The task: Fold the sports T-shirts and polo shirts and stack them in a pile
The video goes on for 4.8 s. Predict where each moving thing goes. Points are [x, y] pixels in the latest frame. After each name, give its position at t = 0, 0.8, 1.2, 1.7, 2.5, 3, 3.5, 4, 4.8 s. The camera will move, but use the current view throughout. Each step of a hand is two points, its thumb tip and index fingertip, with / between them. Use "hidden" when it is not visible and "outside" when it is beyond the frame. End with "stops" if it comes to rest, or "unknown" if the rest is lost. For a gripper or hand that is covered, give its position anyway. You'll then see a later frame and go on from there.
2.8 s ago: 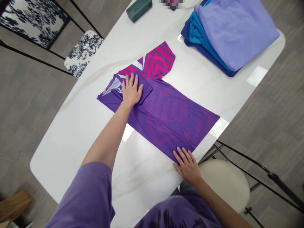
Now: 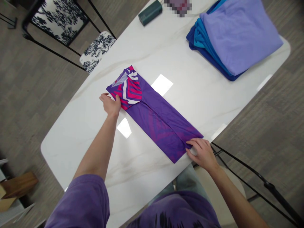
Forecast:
dark purple jersey with pink striped sleeve: [152, 117] [153, 113] [158, 113] [156, 113] [158, 130] [147, 107] [150, 108] [169, 114] [173, 118]
right hand: [189, 148]/[186, 142] [172, 136]/[173, 121] [175, 138]/[179, 120] [201, 135]/[202, 133] [225, 164]/[218, 140] [133, 72]/[138, 64] [169, 109]/[168, 101] [199, 125]/[194, 116] [174, 93]/[171, 89]

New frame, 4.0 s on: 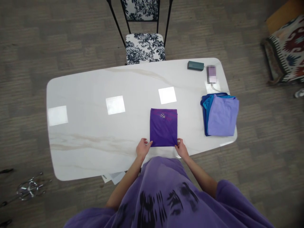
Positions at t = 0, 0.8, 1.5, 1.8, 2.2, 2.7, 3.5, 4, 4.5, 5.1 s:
dark purple jersey with pink striped sleeve: [163, 128] [165, 133] [204, 156] [235, 137] [223, 118] [219, 119] stops
left hand: [150, 143]/[146, 142] [158, 123]/[156, 123] [213, 177]/[208, 170] [248, 129]/[239, 125] [208, 106]/[201, 101] [197, 103]/[188, 99] stops
right hand: [177, 147]/[177, 141] [177, 124]/[177, 121] [246, 178]/[242, 166] [286, 135]/[281, 126] [242, 108]/[247, 99] [233, 88]/[233, 87] [216, 72]/[220, 67] unknown

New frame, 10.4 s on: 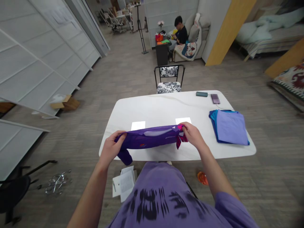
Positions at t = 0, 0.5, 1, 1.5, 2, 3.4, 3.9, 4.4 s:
dark purple jersey with pink striped sleeve: [151, 139] [128, 132] [120, 130] [130, 120] [137, 124] [135, 126] [135, 125] [137, 123]
right hand: [183, 127]/[179, 127] [184, 88]/[178, 91] [138, 77]/[140, 79] [138, 87]/[141, 87] [145, 143]/[146, 137] [155, 144]/[158, 140] [159, 111]/[161, 110] [154, 128]/[154, 125]

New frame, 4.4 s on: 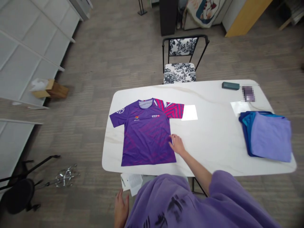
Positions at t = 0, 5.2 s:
lavender T-shirt with colorful print: [270, 137] [129, 139]

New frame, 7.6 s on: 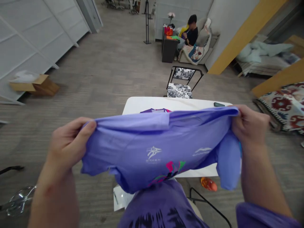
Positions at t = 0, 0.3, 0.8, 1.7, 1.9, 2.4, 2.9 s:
lavender T-shirt with colorful print: [161, 149] [163, 131] [172, 125] [173, 129] [171, 140] [172, 141] [178, 74]
right hand: [229, 110]/[223, 109] [178, 98]/[179, 101] [190, 133]/[195, 134] [199, 145]/[200, 144] [205, 158]/[205, 156] [212, 123]/[212, 118] outside

